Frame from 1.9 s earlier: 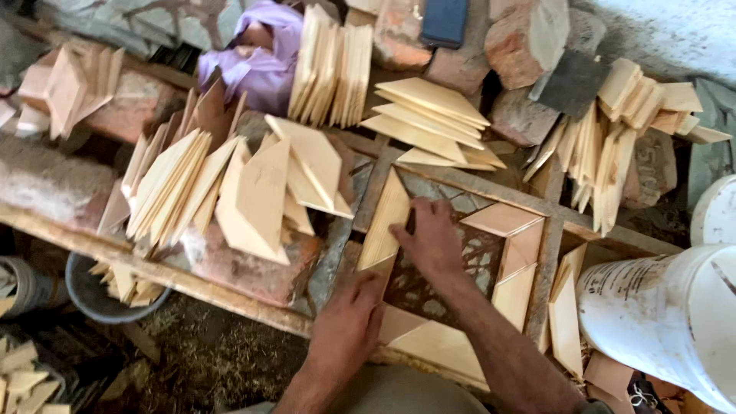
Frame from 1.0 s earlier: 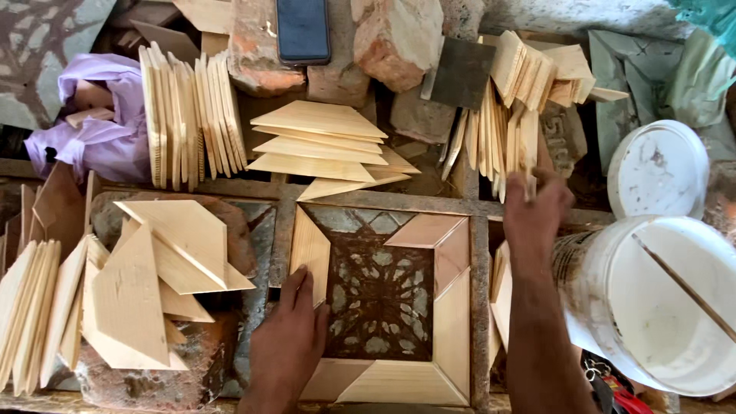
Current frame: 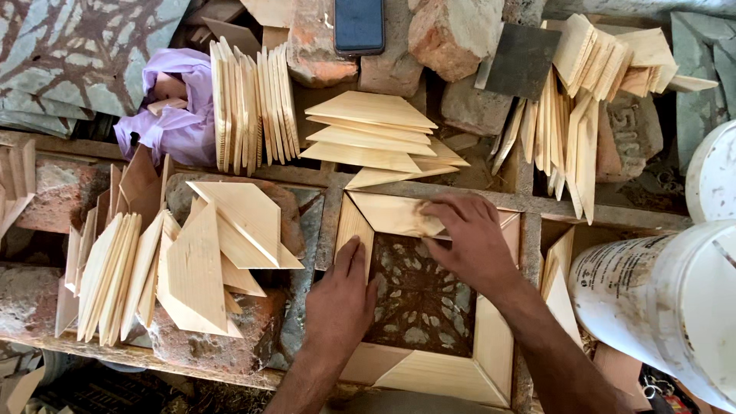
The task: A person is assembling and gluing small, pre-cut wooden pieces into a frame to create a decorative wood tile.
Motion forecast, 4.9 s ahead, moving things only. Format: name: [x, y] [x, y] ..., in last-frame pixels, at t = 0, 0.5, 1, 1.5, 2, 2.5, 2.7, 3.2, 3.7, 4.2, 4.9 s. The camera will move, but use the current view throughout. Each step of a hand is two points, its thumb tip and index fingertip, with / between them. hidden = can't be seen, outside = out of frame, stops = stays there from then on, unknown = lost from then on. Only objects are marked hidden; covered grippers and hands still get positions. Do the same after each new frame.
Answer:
left hand: [376, 280]/[359, 245] [379, 263]/[365, 246] [407, 235]/[412, 220] [384, 266]/[382, 237] [368, 273]/[363, 243] [371, 252]/[364, 217] [360, 250]/[363, 220] [368, 289]/[361, 239] [365, 298]/[364, 247] [366, 293]/[364, 245] [368, 291]/[365, 240]
right hand: [424, 242]/[421, 212] [420, 237]/[417, 216] [457, 246]/[460, 229] [437, 254]/[436, 224] [416, 233]/[403, 216] [459, 243]/[457, 225] [459, 253]/[454, 235] [475, 323]/[464, 315] [518, 331]/[510, 308] [473, 357]/[456, 344] [450, 253]/[443, 237]

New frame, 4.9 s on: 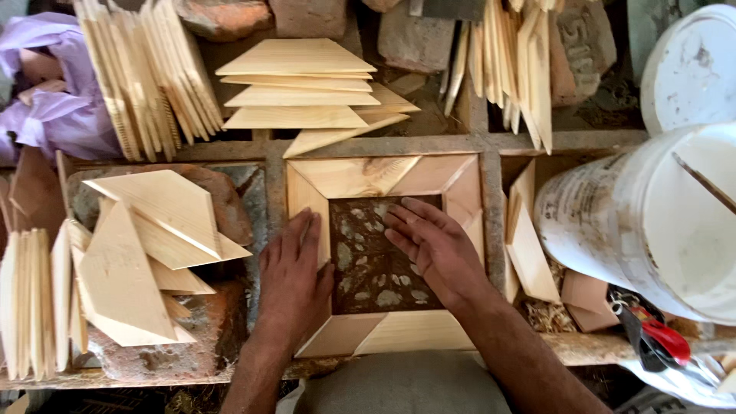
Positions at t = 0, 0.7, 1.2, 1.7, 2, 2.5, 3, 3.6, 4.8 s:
pale trapezoid wood piece with a dark knot: [357, 176] [356, 175] [358, 173] [363, 180] [365, 351] [549, 397] [539, 389] [536, 379] outside
small red and black hand plane: [655, 339] [655, 339] [655, 339] [655, 339] [655, 339] [630, 319] outside [600, 406] [639, 338]
left hand: [332, 269]/[319, 217] [340, 240]/[324, 190] [340, 237]/[323, 187] [356, 262]/[305, 211] [446, 370]/[429, 337] outside/[543, 413] outside/[532, 393] outside/[526, 393] outside
right hand: [408, 217]/[401, 199] [395, 203]/[386, 193] [396, 199]/[386, 191] [397, 200]/[392, 209] [424, 351]/[430, 387] [626, 343]/[642, 318] outside outside outside/[579, 408]

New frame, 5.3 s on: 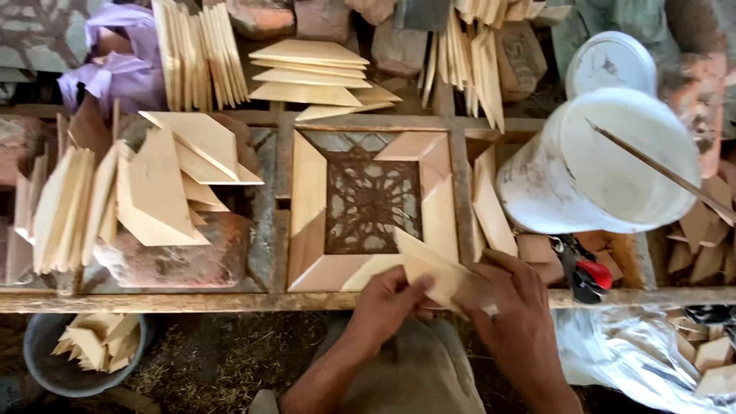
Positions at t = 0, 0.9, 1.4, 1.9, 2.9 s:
pale trapezoid wood piece with a dark knot: [439, 273] [352, 142] [353, 141] [360, 139] [359, 138]
left hand: [432, 280]/[438, 281] [334, 173]/[325, 153] [331, 173]/[325, 152] [365, 157]/[363, 132] [334, 183]/[329, 155]
right hand: [462, 297]/[471, 270] [374, 159]/[371, 141] [371, 160]/[361, 145] [391, 166]/[388, 148] [400, 150]/[406, 140]

